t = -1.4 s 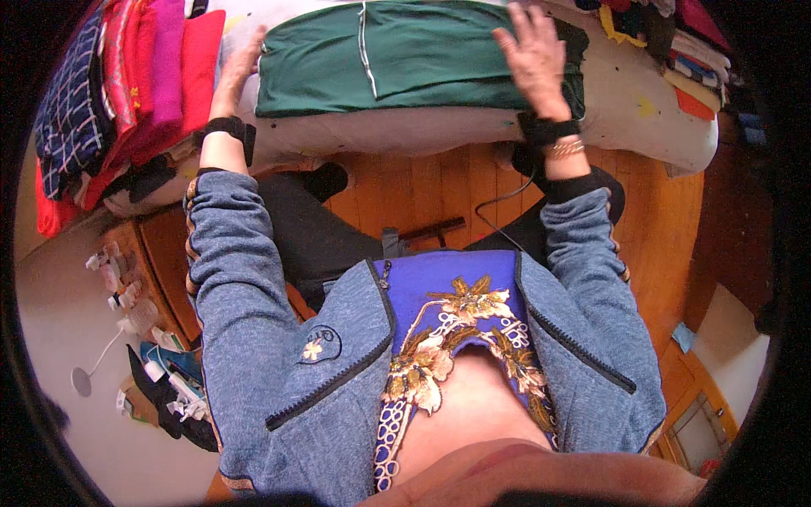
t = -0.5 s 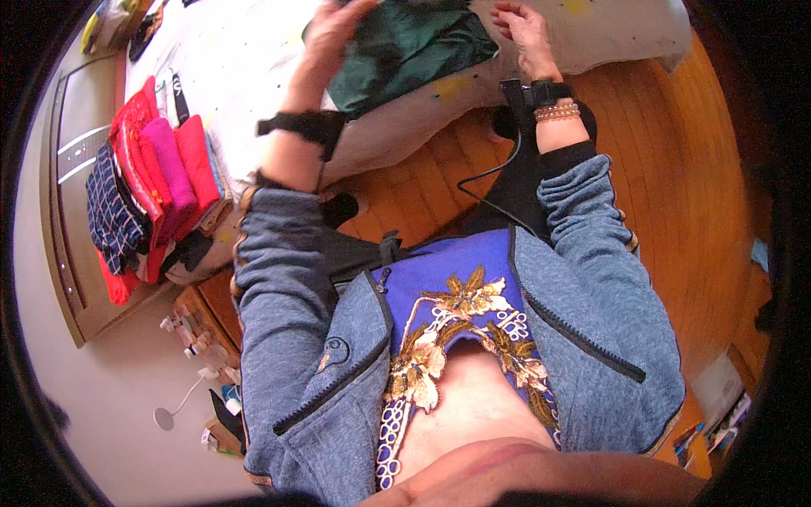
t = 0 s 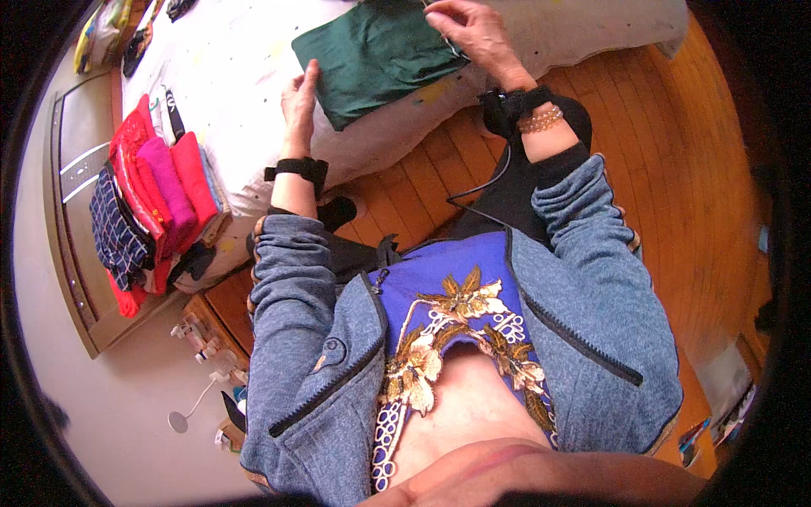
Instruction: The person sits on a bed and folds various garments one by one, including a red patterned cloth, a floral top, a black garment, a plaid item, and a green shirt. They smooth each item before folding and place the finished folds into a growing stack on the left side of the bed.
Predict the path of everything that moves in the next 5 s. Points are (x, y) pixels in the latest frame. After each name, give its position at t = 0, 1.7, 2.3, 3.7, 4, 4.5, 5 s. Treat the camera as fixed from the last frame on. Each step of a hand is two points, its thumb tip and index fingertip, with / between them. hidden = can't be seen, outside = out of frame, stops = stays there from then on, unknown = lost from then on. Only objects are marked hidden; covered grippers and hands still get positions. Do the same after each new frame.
green shirt with white trim: (378, 58) (307, 89) (323, 85) (326, 72) (312, 87) stops
left hand: (317, 61)/(311, 79) (329, 141)/(329, 128) (334, 152)/(316, 109) (299, 89)/(288, 91) (294, 81)/(286, 67) (304, 81)/(279, 76) (321, 75)/(303, 56)
right hand: (438, 18)/(436, 13) (351, 91)/(340, 63) (399, 100)/(353, 78) (366, 28)/(379, 23) (328, 55)/(323, 32) (357, 52)/(354, 22) (338, 79)/(324, 53)

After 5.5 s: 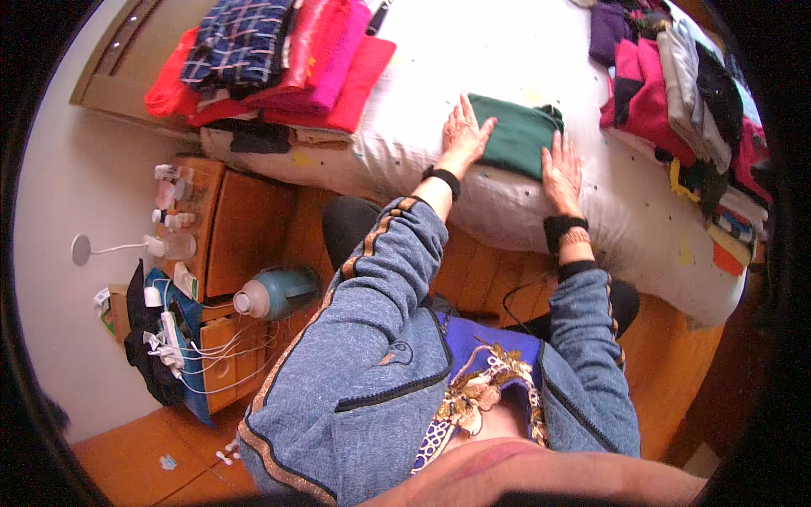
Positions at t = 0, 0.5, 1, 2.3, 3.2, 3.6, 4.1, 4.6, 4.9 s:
green shirt with white trim: (514, 136) (479, 95) (249, 24) outside stops
left hand: (493, 120)/(459, 97) (466, 78)/(464, 73) (235, 30)/(219, 31) (447, 148)/(445, 112) (494, 137)/(483, 120) (376, 200)/(371, 197) (363, 322)/(361, 321) (363, 327)/(362, 327) (359, 337)/(359, 338)
right hand: (540, 151)/(557, 132) (570, 184)/(563, 180) (576, 185)/(571, 184) (557, 188)/(555, 180) (596, 243)/(591, 237) (575, 255)/(568, 243) (581, 226)/(577, 218) (543, 260)/(537, 251) (541, 275)/(537, 266)

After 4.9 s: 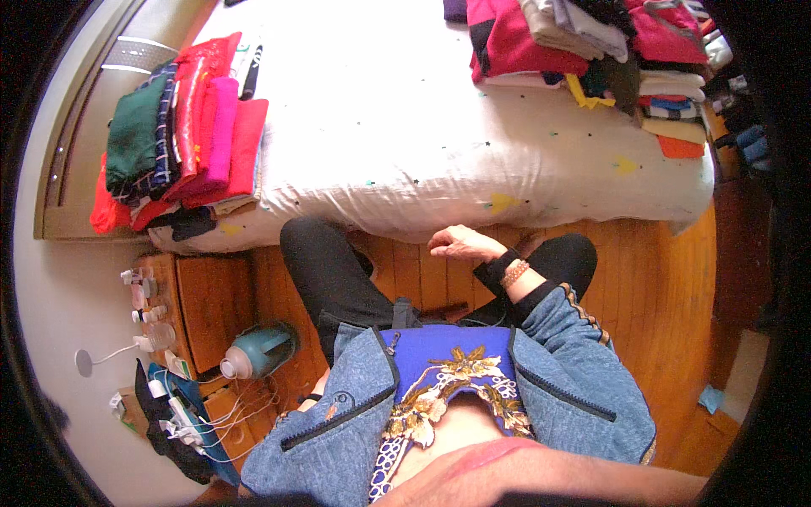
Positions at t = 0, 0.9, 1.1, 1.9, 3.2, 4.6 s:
black garment: (608, 11) (608, 11) (608, 11) outside (384, 253) (437, 162)
left hand: (339, 367)/(341, 368) (327, 312)/(333, 308) (295, 267)/(300, 265) (313, 187)/(308, 185) (400, 184)/(374, 128) (393, 128)/(373, 110)
right hand: (434, 255)/(432, 248) (442, 239)/(441, 228) (443, 182)/(439, 170) (554, 11)/outside (496, 101)/(513, 42) (496, 114)/(510, 106)

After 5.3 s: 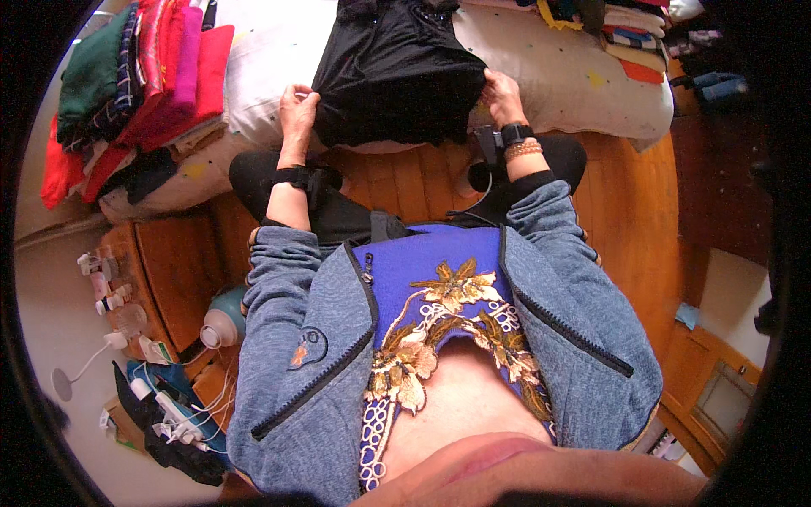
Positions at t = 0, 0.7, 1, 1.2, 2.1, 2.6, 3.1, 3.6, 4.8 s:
black garment: (397, 70) (413, 75) (400, 88) (401, 92) (445, 100) (466, 132) (432, 84) (461, 146) (411, 65)
left hand: (319, 93)/(312, 91) (350, 67)/(345, 73) (276, 87)/(282, 82) (285, 89)/(295, 89) (244, 90)/(253, 73) (322, 142)/(338, 134) (217, 90)/(229, 68) (288, 140)/(302, 129) (296, 107)/(289, 99)
right hand: (481, 71)/(476, 71) (481, 62)/(471, 62) (523, 61)/(513, 61) (509, 70)/(499, 70) (613, 26)/(602, 14) (609, 31)/(605, 24) (609, 32)/(606, 25) (618, 57)/(619, 44) (524, 93)/(525, 81)

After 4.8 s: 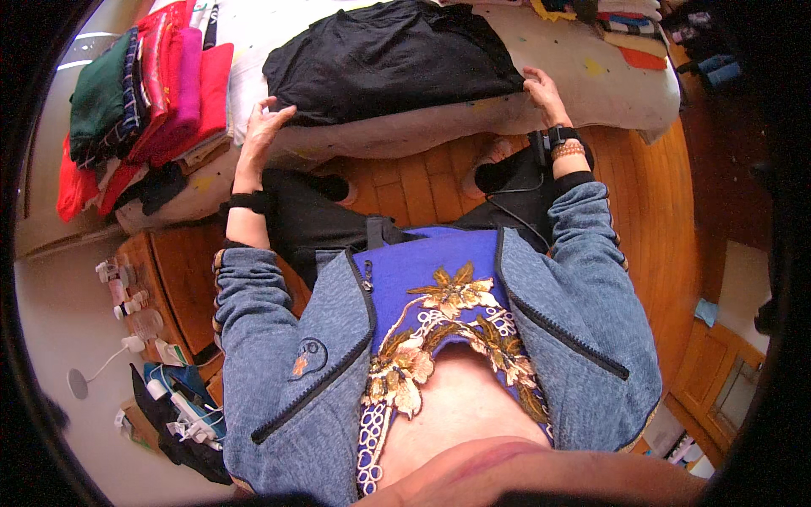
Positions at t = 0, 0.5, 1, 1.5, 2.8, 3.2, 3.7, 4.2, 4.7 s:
black garment: (395, 63) (389, 68) (403, 72) (409, 85) (409, 85) (409, 85) (375, 84) (362, 89) (363, 85)
left hand: (289, 113)/(282, 105) (279, 134)/(275, 129) (312, 106)/(298, 110) (317, 100)/(300, 90) (405, 85)/(387, 53) (384, 96)/(360, 68) (343, 90)/(337, 85) (315, 96)/(318, 96) (352, 101)/(332, 109)
right hand: (520, 84)/(520, 72) (525, 81)/(527, 78) (497, 72)/(513, 54) (474, 53)/(485, 29) (440, 93)/(436, 62) (505, 72)/(533, 55) (466, 37)/(463, 31) (352, 117)/(334, 95) (377, 59)/(373, 62)

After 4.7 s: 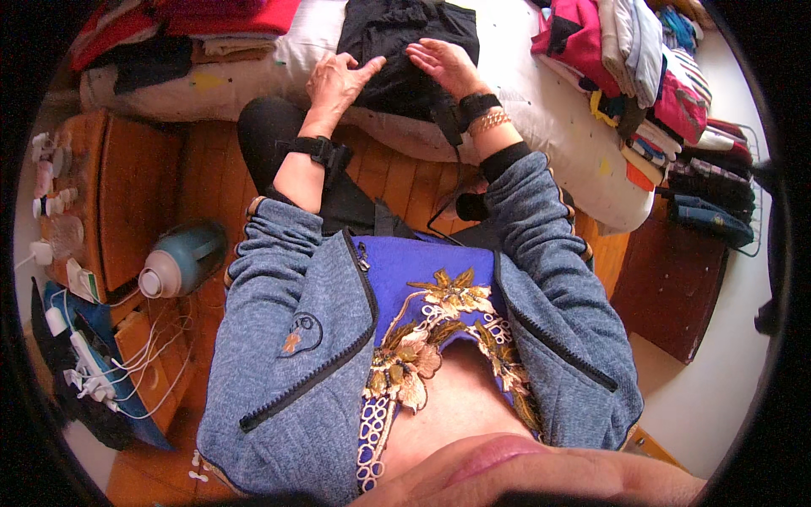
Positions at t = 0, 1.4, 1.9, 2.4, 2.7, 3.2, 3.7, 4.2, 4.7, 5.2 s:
black garment: (408, 53) (432, 43) (467, 19) (411, 73) (420, 61) (431, 53) (416, 71) (406, 58) outside hidden
left hand: (382, 64)/(353, 64) outside outside (340, 87)/(346, 92) (342, 51)/(358, 60) (416, 47)/(415, 39) (414, 83)/(406, 54) (381, 37)/(344, 35) outside unknown
right hand: (423, 38)/(415, 39) (543, 33)/(537, 20) (568, 17)/(558, 4) (463, 121)/(452, 118) (481, 92)/(470, 85) (445, 72)/(456, 50) (452, 94)/(461, 72) (467, 74)/(479, 70) (473, 76)/(468, 70) (468, 87)/(466, 79)

